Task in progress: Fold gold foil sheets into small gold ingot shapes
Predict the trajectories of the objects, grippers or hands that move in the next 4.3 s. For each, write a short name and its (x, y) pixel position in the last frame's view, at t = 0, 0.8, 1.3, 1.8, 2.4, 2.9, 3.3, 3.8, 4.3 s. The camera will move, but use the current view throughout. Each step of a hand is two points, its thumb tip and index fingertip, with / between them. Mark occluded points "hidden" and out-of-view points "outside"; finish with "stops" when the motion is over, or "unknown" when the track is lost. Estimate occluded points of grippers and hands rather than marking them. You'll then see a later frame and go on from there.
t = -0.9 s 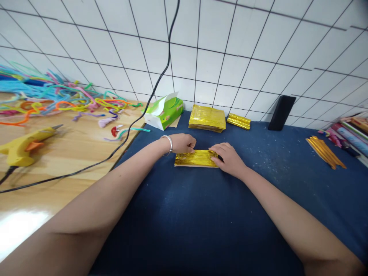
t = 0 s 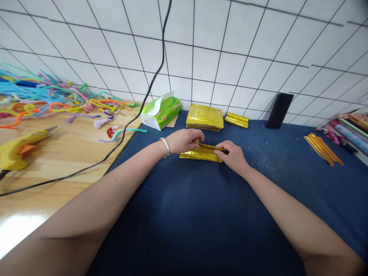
partly folded gold foil sheet: (202, 153) (202, 149) (200, 147) (199, 149) (200, 150) (200, 150) (200, 150) (204, 141) (199, 145)
left hand: (198, 145)/(200, 144) (190, 150)/(193, 151) (189, 150)/(195, 149) (190, 146)/(189, 148) (189, 155)/(198, 140) (189, 154)/(196, 139) (189, 153)/(197, 139) (190, 146)/(190, 142) (184, 152)/(179, 152)
right hand: (218, 151)/(215, 147) (221, 155)/(213, 152) (215, 156)/(211, 155) (215, 154)/(213, 155) (212, 156)/(212, 142) (211, 159)/(213, 143) (214, 157)/(212, 142) (220, 151)/(215, 149) (213, 158)/(213, 161)

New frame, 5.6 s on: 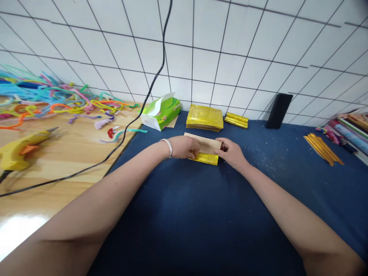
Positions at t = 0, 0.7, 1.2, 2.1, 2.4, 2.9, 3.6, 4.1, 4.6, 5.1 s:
left hand: (194, 157)/(194, 157) (194, 153)/(195, 152) (196, 162)/(197, 158) (194, 161)/(204, 148) (190, 164)/(197, 157) (194, 162)/(193, 158) (194, 162)/(194, 155) (194, 162)/(196, 151) (194, 161)/(195, 152) (194, 162)/(200, 154)
right hand: (217, 151)/(217, 141) (224, 149)/(214, 146) (212, 157)/(208, 153) (209, 167)/(205, 157) (210, 165)/(202, 159) (206, 169)/(199, 159) (204, 168)/(199, 154) (205, 164)/(201, 153) (207, 163)/(203, 153) (207, 163)/(204, 153)

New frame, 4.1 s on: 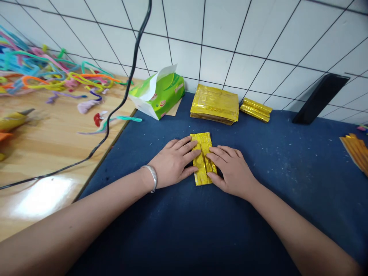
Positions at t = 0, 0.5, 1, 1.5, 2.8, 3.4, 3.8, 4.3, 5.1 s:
left hand: (197, 168)/(200, 152) (197, 168)/(200, 153) (198, 169)/(206, 156) (201, 180)/(206, 159) (198, 182)/(210, 136) (198, 181)/(208, 140) (198, 181)/(209, 140) (197, 179)/(208, 140) (196, 162)/(208, 145)
right hand: (210, 173)/(207, 156) (214, 171)/(210, 156) (214, 170)/(210, 156) (212, 175)/(210, 156) (209, 173)/(205, 141) (215, 176)/(208, 157) (222, 201)/(215, 184) (208, 191)/(199, 177) (216, 185)/(210, 180)

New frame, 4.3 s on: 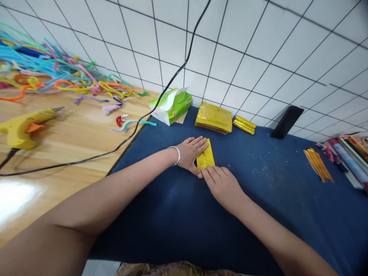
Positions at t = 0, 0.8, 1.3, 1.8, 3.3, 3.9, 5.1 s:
left hand: (199, 173)/(209, 144) (199, 160)/(208, 148) (196, 149)/(207, 149) (196, 151)/(205, 150) (199, 157)/(209, 159) (202, 176)/(207, 170) (198, 168)/(198, 169)
right hand: (210, 180)/(203, 170) (215, 176)/(211, 173) (220, 176)/(216, 174) (216, 177)/(214, 170) (218, 169)/(214, 165) (215, 173)/(212, 172) (212, 170)/(212, 172)

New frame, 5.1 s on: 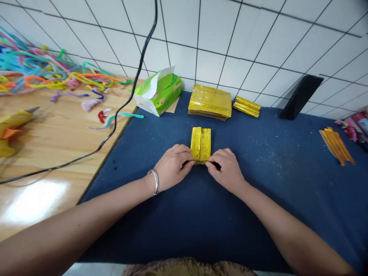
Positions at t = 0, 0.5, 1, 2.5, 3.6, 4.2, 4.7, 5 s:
left hand: (193, 162)/(193, 163) (192, 162)/(190, 162) (192, 162)/(189, 163) (193, 175)/(200, 167) (195, 177)/(197, 169) (195, 177)/(200, 166) (195, 176)/(200, 166) (194, 177)/(197, 167)
right hand: (209, 163)/(210, 165) (209, 162)/(211, 164) (208, 162)/(212, 165) (208, 172)/(202, 165) (213, 177)/(209, 166) (209, 176)/(203, 165) (213, 175)/(208, 163) (216, 173)/(208, 164)

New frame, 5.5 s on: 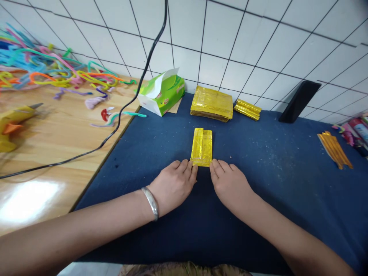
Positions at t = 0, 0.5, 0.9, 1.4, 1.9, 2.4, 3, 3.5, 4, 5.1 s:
partly folded gold foil sheet: (202, 147) (210, 149) (213, 157) (199, 164) (200, 173) (203, 163) (200, 164) (198, 161) (197, 156) (197, 154)
left hand: (195, 180)/(198, 168) (197, 173)/(199, 159) (197, 170)/(198, 155) (188, 155)/(194, 144) (193, 168)/(202, 151) (193, 166)/(200, 152) (191, 169)/(199, 156) (195, 175)/(195, 176) (195, 171)/(192, 173) (192, 168)/(186, 170)
right hand: (218, 176)/(210, 164) (212, 180)/(201, 174) (225, 154)/(227, 139) (220, 168)/(211, 160) (212, 172)/(201, 164) (217, 168)/(207, 163) (211, 174)/(204, 170) (211, 175)/(208, 175) (207, 172)/(208, 174) (205, 167)/(211, 171)

